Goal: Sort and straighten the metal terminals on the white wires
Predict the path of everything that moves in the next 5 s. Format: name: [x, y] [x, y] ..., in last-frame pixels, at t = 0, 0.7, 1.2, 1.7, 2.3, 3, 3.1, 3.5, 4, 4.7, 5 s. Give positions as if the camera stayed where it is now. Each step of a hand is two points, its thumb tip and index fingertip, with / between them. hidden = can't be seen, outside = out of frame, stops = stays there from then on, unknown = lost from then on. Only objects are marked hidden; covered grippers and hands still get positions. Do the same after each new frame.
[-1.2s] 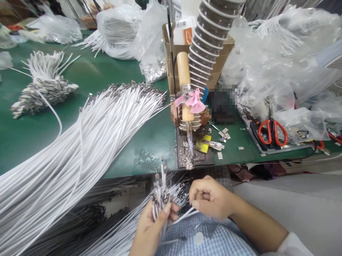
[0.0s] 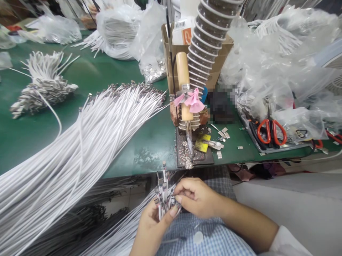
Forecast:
bunch of white wires with metal terminals: [166, 198] [166, 199] [167, 198] [165, 198] [169, 197] [174, 199] [175, 197] [174, 197] [177, 199] [184, 198] [182, 197]
left hand: [176, 208]/[173, 194] [178, 208]/[175, 198] [173, 207]/[172, 203] [171, 204]/[171, 208] [173, 209]/[171, 200] [179, 210]/[179, 204] [177, 208]/[177, 202] [176, 206]/[177, 202] [180, 208]/[181, 204] [182, 211]/[185, 214] [180, 210]/[183, 204]
right hand: [179, 201]/[177, 201] [179, 205]/[175, 201] [179, 200]/[185, 204] [180, 198]/[181, 200] [178, 201]/[177, 201] [176, 195]/[179, 194] [177, 193]/[180, 195] [179, 191]/[179, 201] [183, 193]/[184, 193] [180, 199]/[187, 198] [181, 196]/[187, 198]

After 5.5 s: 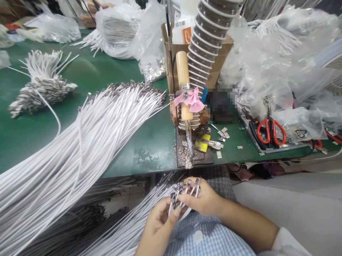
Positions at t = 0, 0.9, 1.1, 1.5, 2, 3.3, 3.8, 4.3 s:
bunch of white wires with metal terminals: [183, 196] [183, 198] [183, 198] [182, 199] [180, 199] [174, 197] [176, 197] [178, 197]
left hand: [180, 208]/[183, 202] [180, 209]/[183, 200] [179, 208]/[183, 200] [182, 211]/[183, 201] [176, 205]/[178, 218] [175, 204]/[174, 186] [179, 205]/[177, 185] [177, 203]/[176, 187]
right hand: [180, 200]/[188, 199] [180, 198]/[181, 198] [180, 197]/[181, 197] [180, 199]/[183, 199] [179, 200]/[183, 200] [178, 198]/[178, 199] [180, 200]/[180, 193] [183, 198]/[184, 195]

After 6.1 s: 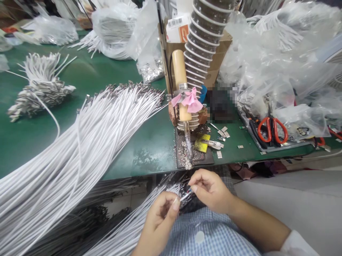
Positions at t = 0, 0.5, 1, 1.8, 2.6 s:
bunch of white wires with metal terminals: [178, 198] [172, 185] [173, 176] [174, 174] [173, 176]
left hand: [177, 203]/[179, 208] [178, 185]/[176, 191] [179, 174]/[179, 180] [179, 172]/[179, 178] [180, 175]/[179, 182]
right hand: [192, 188]/[191, 188] [207, 182]/[208, 190] [205, 173]/[201, 174] [203, 168]/[201, 172] [203, 170]/[202, 172]

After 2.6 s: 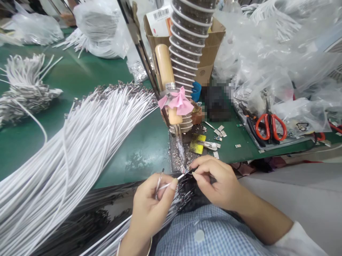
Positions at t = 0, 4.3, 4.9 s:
bunch of white wires with metal terminals: hidden [108, 237] [151, 217]
left hand: [174, 181]/[174, 189] [129, 253]/[144, 242] [168, 238]/[169, 244]

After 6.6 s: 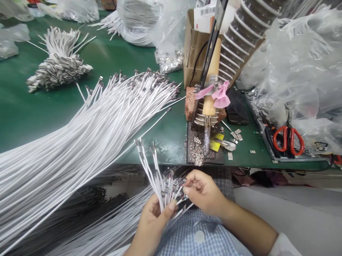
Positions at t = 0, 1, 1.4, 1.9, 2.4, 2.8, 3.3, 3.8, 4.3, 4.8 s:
bunch of white wires with metal terminals: [165, 191] [169, 188] [171, 189] [172, 189] [173, 190] [170, 188] stops
left hand: [177, 201]/[174, 195] [180, 202]/[181, 198] [179, 203]/[181, 202] [181, 202]/[181, 192] [181, 202]/[182, 194] [179, 199]/[179, 198] [175, 196]/[173, 191] [179, 200]/[176, 192] [177, 198]/[175, 193] [174, 197]/[171, 190]
right hand: [182, 192]/[186, 188] [183, 188]/[184, 187] [187, 180]/[186, 182] [186, 181]/[184, 178] [182, 191]/[181, 186] [183, 188]/[184, 184] [185, 187]/[184, 192] [181, 197]/[173, 193] [181, 196]/[182, 200] [177, 191]/[183, 195]

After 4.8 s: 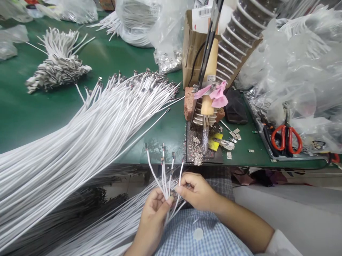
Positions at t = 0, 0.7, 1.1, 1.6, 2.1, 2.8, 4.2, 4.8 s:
bunch of white wires with metal terminals: [167, 187] [154, 192] [160, 184] [170, 167] [177, 155] [179, 152] [160, 178] [160, 185]
left hand: [173, 197]/[171, 190] [170, 193]/[167, 189] [179, 185]/[177, 185] [187, 175]/[186, 181] [195, 165]/[193, 170] [196, 162]/[194, 169] [171, 180]/[180, 182] [172, 188]/[178, 184]
right hand: [176, 190]/[183, 194] [177, 202]/[185, 203] [180, 209]/[186, 205] [214, 180]/[209, 182] [212, 166]/[209, 168] [214, 166]/[210, 167] [213, 197]/[212, 201] [186, 196]/[192, 201]

